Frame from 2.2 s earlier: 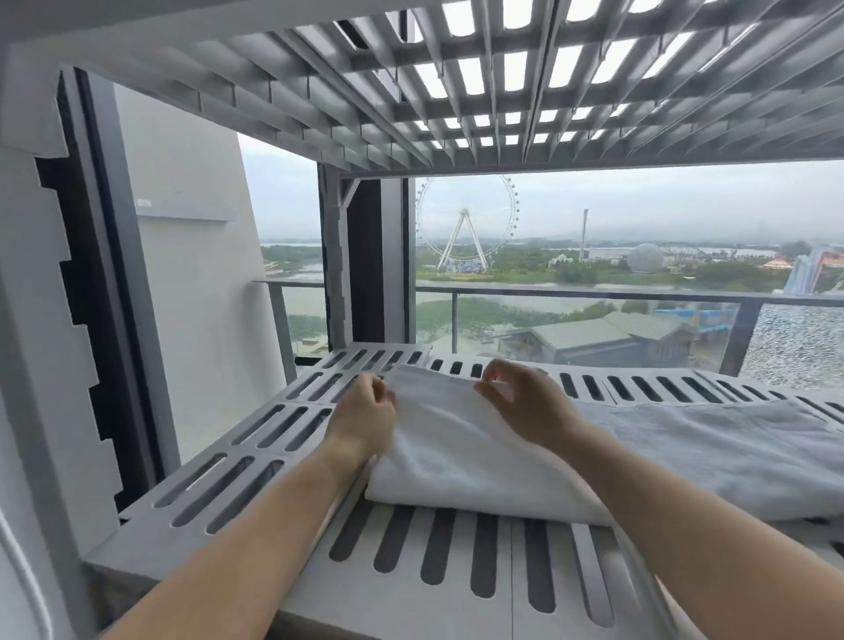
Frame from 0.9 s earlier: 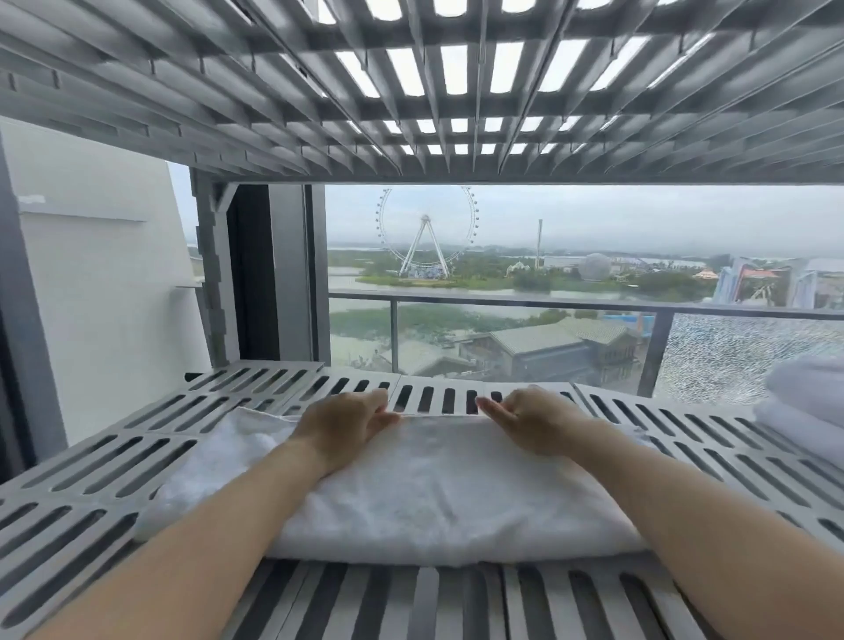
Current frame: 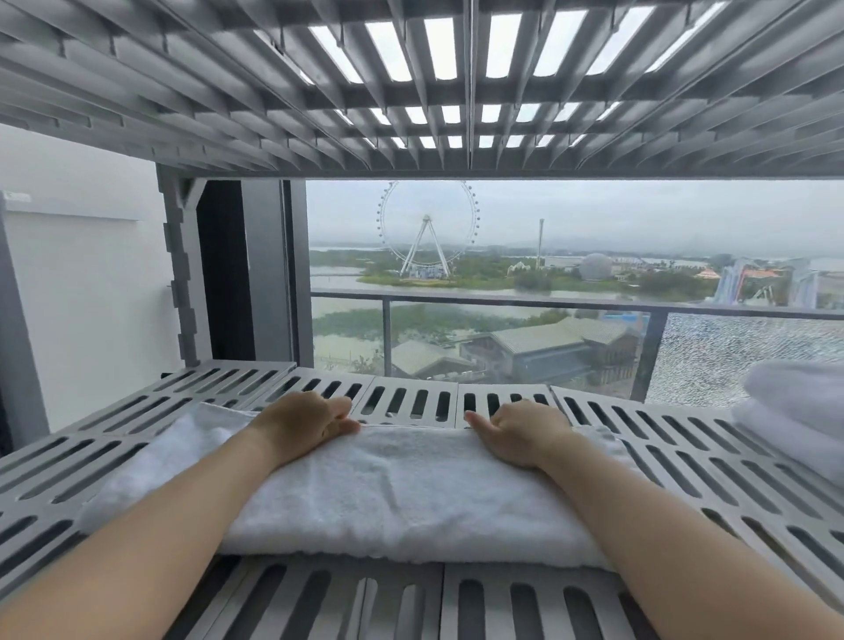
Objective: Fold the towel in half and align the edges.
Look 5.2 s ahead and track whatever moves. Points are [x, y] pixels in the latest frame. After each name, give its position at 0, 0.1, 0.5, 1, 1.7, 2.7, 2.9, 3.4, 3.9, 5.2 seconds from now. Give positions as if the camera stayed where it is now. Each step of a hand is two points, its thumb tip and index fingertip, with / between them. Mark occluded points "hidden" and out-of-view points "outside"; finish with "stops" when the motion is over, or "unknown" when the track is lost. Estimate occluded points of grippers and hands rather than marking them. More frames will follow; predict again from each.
white towel: [389, 486] [384, 487] [376, 500] [417, 497] [429, 485] [558, 525] [571, 517] [532, 556] [571, 581] [576, 607]
left hand: [359, 423]/[332, 423] [361, 411]/[355, 410] [469, 429]/[450, 453] [488, 451]/[461, 440] [548, 495]/[470, 451] outside/[652, 557] [738, 584]/[672, 600] outside/[367, 551] outside/[532, 633] outside
right hand: [467, 411]/[503, 447] [469, 405]/[500, 440] [472, 422]/[488, 439] [539, 463]/[557, 457] [561, 471]/[574, 476] [742, 542]/[691, 568] [715, 541]/[681, 558] [599, 589]/[572, 582] outside outside

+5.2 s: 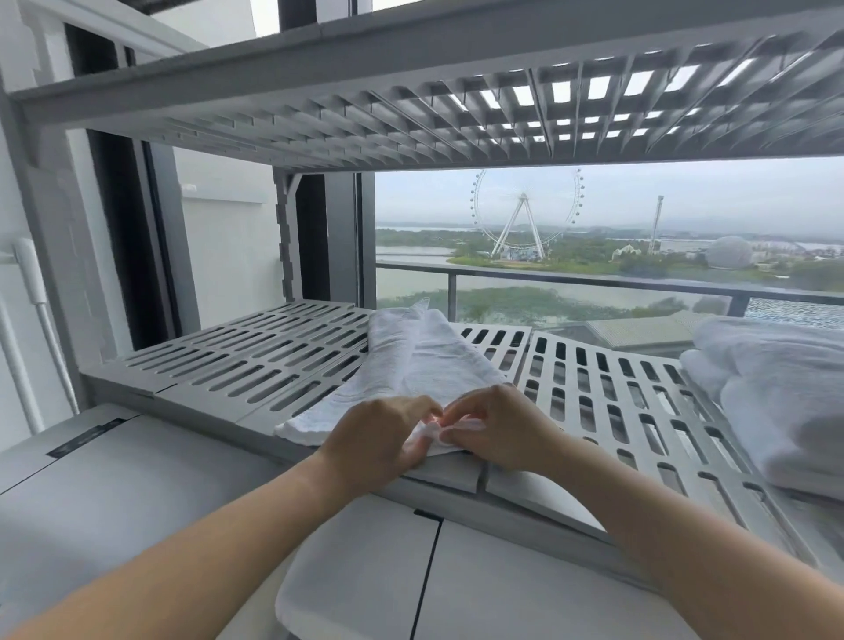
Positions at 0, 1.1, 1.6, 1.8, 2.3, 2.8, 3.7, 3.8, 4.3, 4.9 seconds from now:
white towel: [415, 369] [422, 370] [399, 386] [389, 388] [415, 390] [432, 393] [400, 338] [396, 339] [397, 359] [409, 374]
left hand: [433, 426]/[438, 409] [427, 416]/[401, 407] [393, 361]/[399, 370] [376, 349]/[390, 346] [376, 339]/[392, 328] [374, 344]/[379, 336] [352, 348]/[332, 344] [347, 350]/[330, 347] [332, 394]/[342, 393] [371, 347]/[373, 339]
right hand: [440, 436]/[436, 426] [492, 416]/[466, 414] [412, 371]/[423, 389] [393, 357]/[404, 371] [388, 345]/[398, 344] [395, 357]/[396, 349] [428, 353]/[419, 326] [437, 349]/[426, 335] [426, 389]/[419, 392] [450, 347]/[446, 346]

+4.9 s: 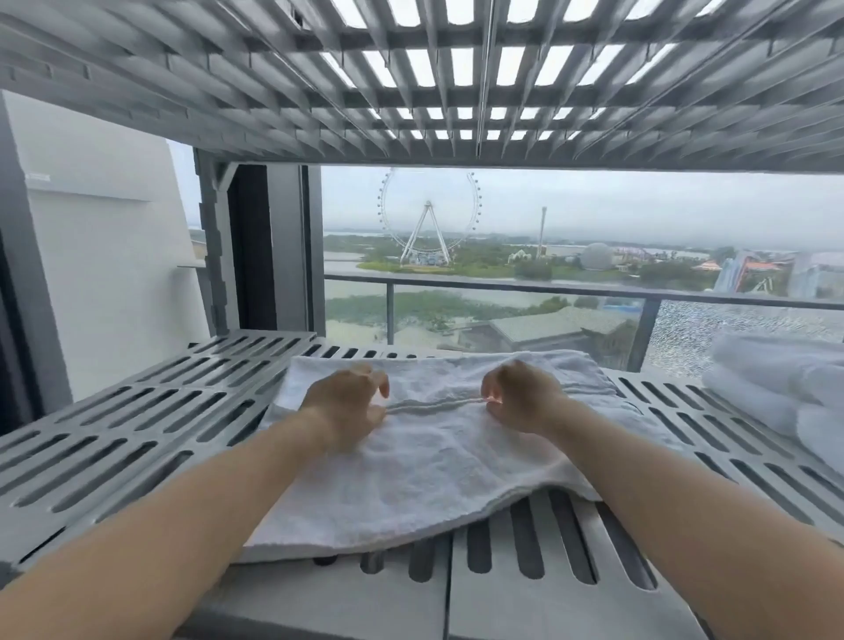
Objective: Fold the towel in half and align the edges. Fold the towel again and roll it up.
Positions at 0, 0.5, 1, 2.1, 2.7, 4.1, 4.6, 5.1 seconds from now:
white towel: [442, 435] [446, 433] [458, 429] [443, 435] [449, 435] [439, 445] [446, 455] [441, 456]
left hand: [387, 404]/[386, 392] [427, 395]/[420, 391] [425, 405]/[416, 406] [352, 389]/[384, 379] [392, 416]/[381, 403] [451, 396]/[444, 373] [505, 396]/[496, 377] [502, 400]/[488, 379]
right hand: [490, 394]/[479, 391] [485, 396]/[478, 391] [499, 389]/[484, 385] [561, 382]/[536, 381] [567, 376]/[545, 381] [507, 382]/[507, 367] [538, 387]/[541, 369] [523, 384]/[527, 367]

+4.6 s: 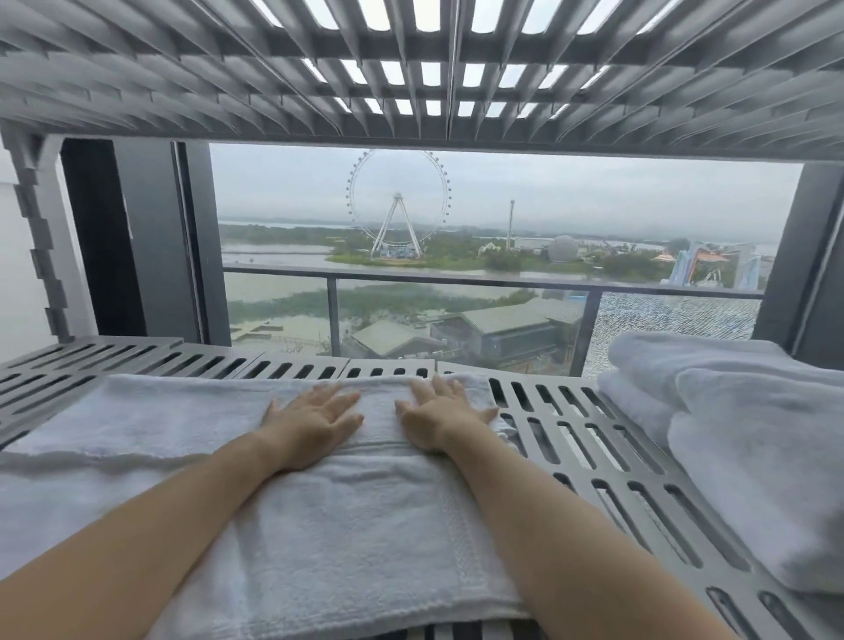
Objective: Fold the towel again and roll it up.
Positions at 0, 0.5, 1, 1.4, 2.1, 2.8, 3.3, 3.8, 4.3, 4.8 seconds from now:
white towel: [283, 486] [279, 487] [277, 491] [276, 488] [230, 491] [242, 491] [246, 494] [246, 491] [228, 496] [255, 492]
left hand: [360, 412]/[361, 388] [353, 418]/[349, 391] [292, 451]/[288, 408] [224, 470]/[237, 425] [89, 469]/[131, 433] [85, 452]/[102, 446] [83, 448]/[113, 440] [88, 440]/[114, 443] [74, 453]/[97, 466] [189, 460]/[206, 416]
right hand: [399, 399]/[414, 376] [385, 396]/[402, 374] [332, 419]/[328, 394] [296, 447]/[319, 409] [242, 479]/[245, 426] [257, 439]/[245, 433] [256, 439]/[247, 429] [268, 429]/[267, 426] [245, 454]/[241, 450] [301, 445]/[311, 404]

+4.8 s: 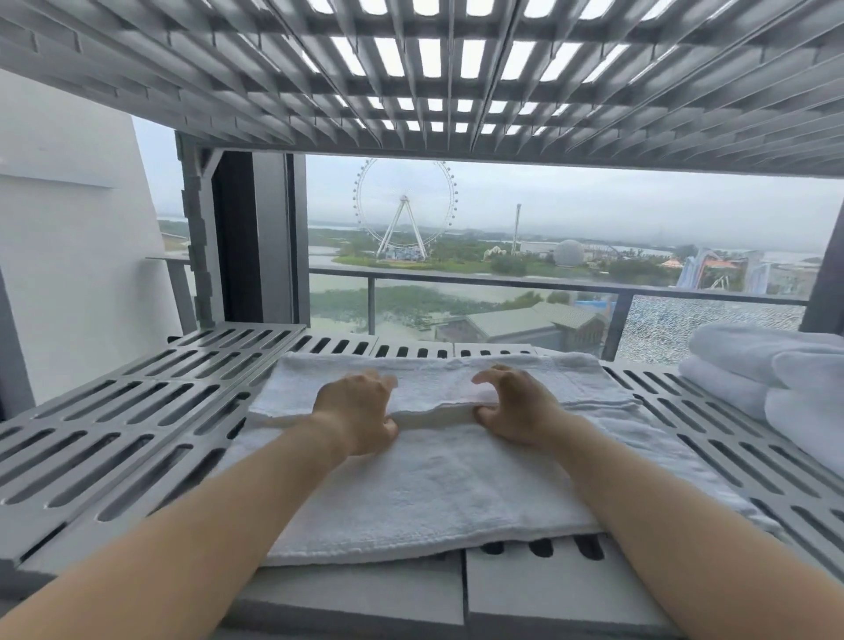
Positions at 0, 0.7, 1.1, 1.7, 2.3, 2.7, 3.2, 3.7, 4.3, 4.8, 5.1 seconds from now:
white towel: [442, 442] [442, 448] [454, 450] [456, 450] [461, 432] [435, 452] [442, 446] [442, 424] [441, 422] [445, 421] [435, 433]
left hand: [395, 414]/[394, 382] [478, 404]/[473, 395] [470, 404]/[473, 400] [471, 402]/[474, 397] [482, 357]/[488, 378] [510, 391]/[503, 370] [512, 381]/[513, 360] [573, 374]/[556, 349] [575, 383]/[559, 355] [576, 391]/[564, 360] [572, 398]/[540, 359]
right hand: [475, 406]/[471, 375] [548, 395]/[552, 379] [605, 395]/[588, 393] [615, 390]/[597, 379] [583, 397]/[557, 383] [520, 378]/[509, 369] [572, 357]/[546, 353] [605, 367]/[583, 346] [604, 357]/[587, 360] [600, 339]/[575, 341] [555, 377]/[554, 357]

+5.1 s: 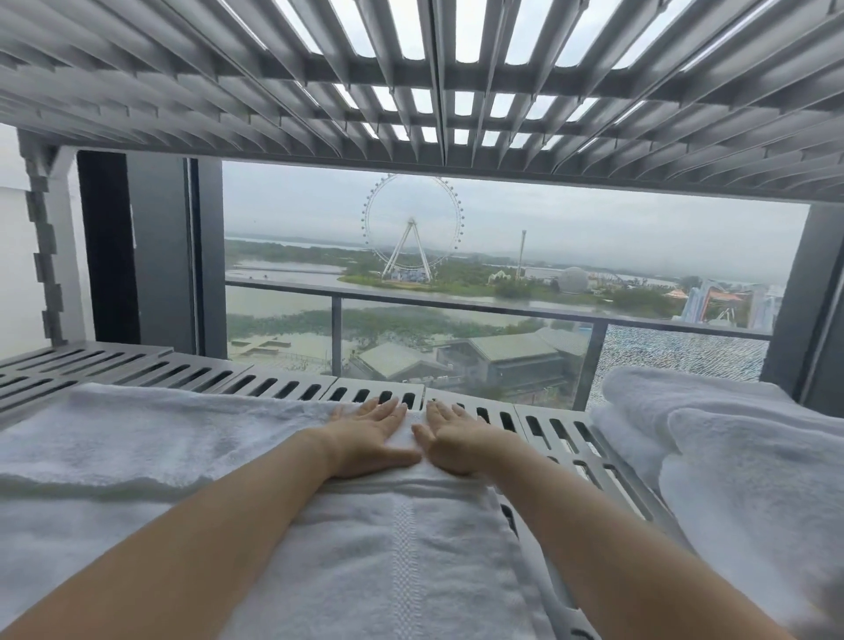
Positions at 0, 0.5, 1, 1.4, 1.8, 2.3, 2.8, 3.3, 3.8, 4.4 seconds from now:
white towel: [237, 495] [250, 522] [186, 521] [86, 571] [90, 557] [109, 525] [64, 555] [53, 581] [135, 497] [245, 471]
left hand: [420, 456]/[405, 402] [352, 463]/[358, 424] [194, 596]/[249, 516] outside outside outside outside outside outside [163, 402]/[164, 424]
right hand: [415, 426]/[430, 399] [373, 436]/[381, 407] [265, 549]/[259, 538] outside outside/[190, 633] [256, 605]/[218, 613] [261, 627]/outside outside/[223, 637] [333, 420]/[326, 433] [362, 404]/[365, 406]

